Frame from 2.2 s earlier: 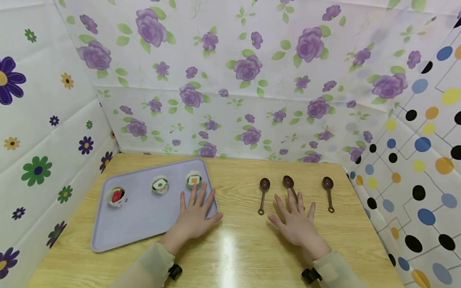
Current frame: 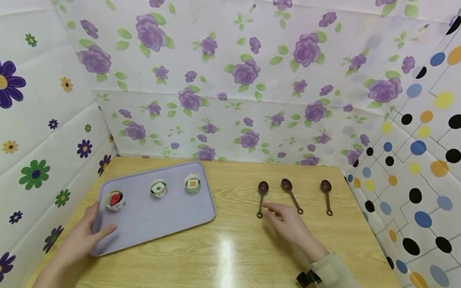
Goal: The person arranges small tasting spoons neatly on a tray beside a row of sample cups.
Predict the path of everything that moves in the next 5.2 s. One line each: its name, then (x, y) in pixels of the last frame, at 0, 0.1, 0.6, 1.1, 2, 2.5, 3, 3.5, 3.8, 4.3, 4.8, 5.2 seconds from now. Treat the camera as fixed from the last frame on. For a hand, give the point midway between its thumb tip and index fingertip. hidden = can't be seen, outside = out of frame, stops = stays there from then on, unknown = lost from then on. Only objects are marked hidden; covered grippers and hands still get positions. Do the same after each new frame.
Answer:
lavender plastic tray: (153, 206) (153, 207) (154, 205) (155, 206) (196, 199) stops
left hand: (107, 209) (107, 213) (105, 227) (106, 228) (149, 211) (150, 204) (147, 201) (146, 204) stops
right hand: (260, 207) (259, 207) (257, 207) (259, 207) (266, 205) (268, 202) (267, 201) (260, 200) stops

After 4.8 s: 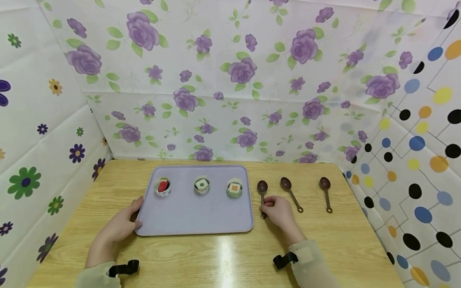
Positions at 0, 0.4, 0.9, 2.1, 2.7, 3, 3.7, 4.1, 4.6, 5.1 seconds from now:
small brown spoon: (262, 196) (263, 196) (264, 193) (215, 202) (191, 198) (186, 193) (182, 187) stops
right hand: (258, 203) (259, 203) (260, 201) (213, 210) (188, 207) (184, 202) (179, 195) stops

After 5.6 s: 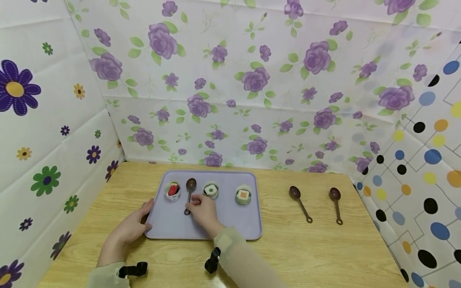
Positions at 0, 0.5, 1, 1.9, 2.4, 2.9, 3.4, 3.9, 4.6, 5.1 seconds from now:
right hand: (188, 199) (189, 202) (193, 203) (226, 199) (263, 190) (299, 188) (303, 199) (297, 203) stops

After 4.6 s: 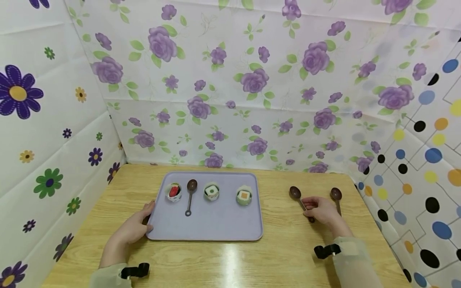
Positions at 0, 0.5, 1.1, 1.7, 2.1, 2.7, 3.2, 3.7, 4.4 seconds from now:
small brown spoon: (300, 201) (299, 201) (299, 200) (299, 199) (301, 197) (301, 192) (293, 193) (277, 192) (264, 195)
right hand: (298, 205) (298, 206) (299, 205) (298, 205) (300, 202) (297, 197) (289, 198) (275, 199) (261, 203)

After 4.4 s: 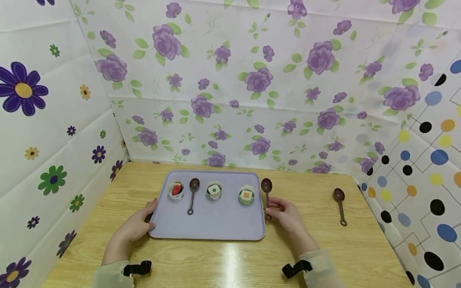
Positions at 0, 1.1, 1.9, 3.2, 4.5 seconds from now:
small brown spoon: (267, 195) (231, 197) (226, 194) stops
right hand: (263, 202) (228, 203) (223, 200) (221, 205) (224, 207)

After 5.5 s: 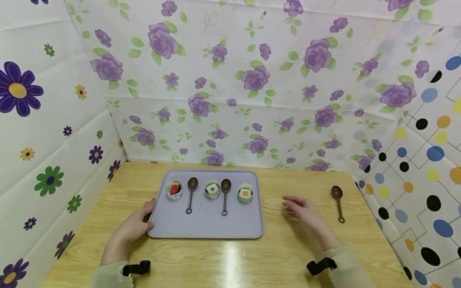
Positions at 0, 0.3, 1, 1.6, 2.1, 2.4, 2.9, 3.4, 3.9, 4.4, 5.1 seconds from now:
small brown spoon: (339, 201) (339, 201) (339, 201) (338, 200) (338, 200) (339, 200) (339, 200) (339, 201) (339, 200) (339, 200) (329, 196)
right hand: (281, 197) (303, 196) (338, 200) (334, 203) (334, 204) (334, 204) (334, 205) (334, 205) (334, 204) (334, 204) (323, 201)

